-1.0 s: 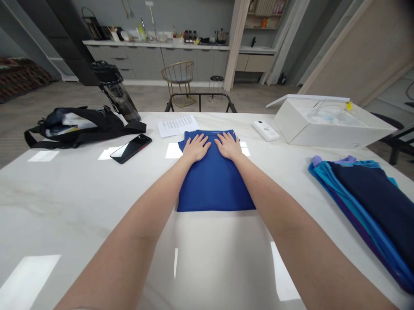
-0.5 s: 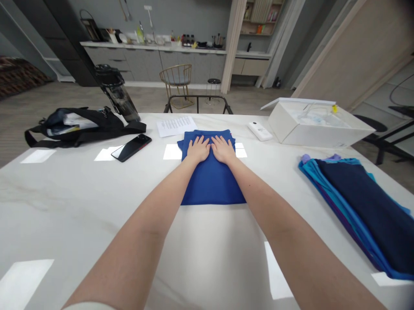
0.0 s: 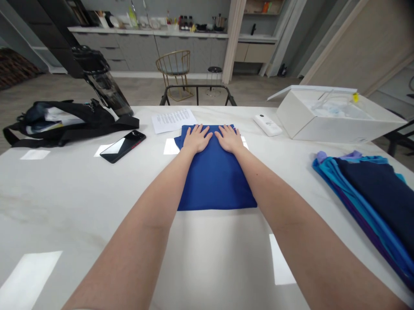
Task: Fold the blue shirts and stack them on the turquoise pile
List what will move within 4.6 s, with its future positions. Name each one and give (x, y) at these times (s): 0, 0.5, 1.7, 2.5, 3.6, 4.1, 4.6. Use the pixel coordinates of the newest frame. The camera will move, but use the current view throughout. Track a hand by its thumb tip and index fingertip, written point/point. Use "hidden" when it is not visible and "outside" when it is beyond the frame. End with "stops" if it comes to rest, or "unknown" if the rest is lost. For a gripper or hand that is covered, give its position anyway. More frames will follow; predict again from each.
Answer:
folded royal blue shirt: (214, 167) (214, 167) (214, 167) (214, 171) (215, 188) (222, 227) (236, 304)
left hand: (211, 134)/(208, 127) (209, 148)/(208, 141) (220, 230)/(223, 205) (174, 227)/(172, 217) (179, 240)/(177, 247) (181, 309)/outside (182, 288)/(178, 262)
right hand: (216, 132)/(220, 127) (214, 149)/(212, 139) (222, 217)/(220, 195) (265, 224)/(264, 216) (261, 233)/(265, 239) (281, 296)/outside (290, 290)/(290, 264)

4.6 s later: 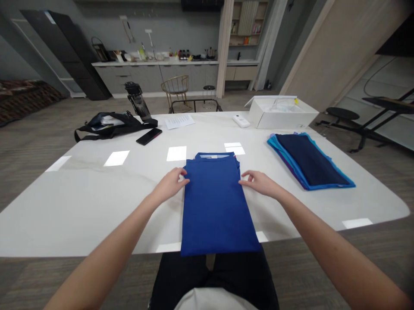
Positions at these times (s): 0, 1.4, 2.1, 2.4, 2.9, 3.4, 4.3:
folded royal blue shirt: (216, 198) (264, 189) (412, 173) (369, 138) (317, 153) (318, 157) (318, 157)
left hand: (189, 180)/(187, 176) (242, 143)/(240, 141) (358, 147)/(347, 145) (323, 119)/(316, 119) (285, 128)/(281, 125) (307, 141)/(300, 136) (321, 203)/(320, 195)
right hand: (239, 182)/(243, 179) (298, 159)/(302, 162) outside (388, 104)/(386, 107) (321, 130)/(320, 127) (303, 138)/(299, 135) (331, 186)/(333, 175)

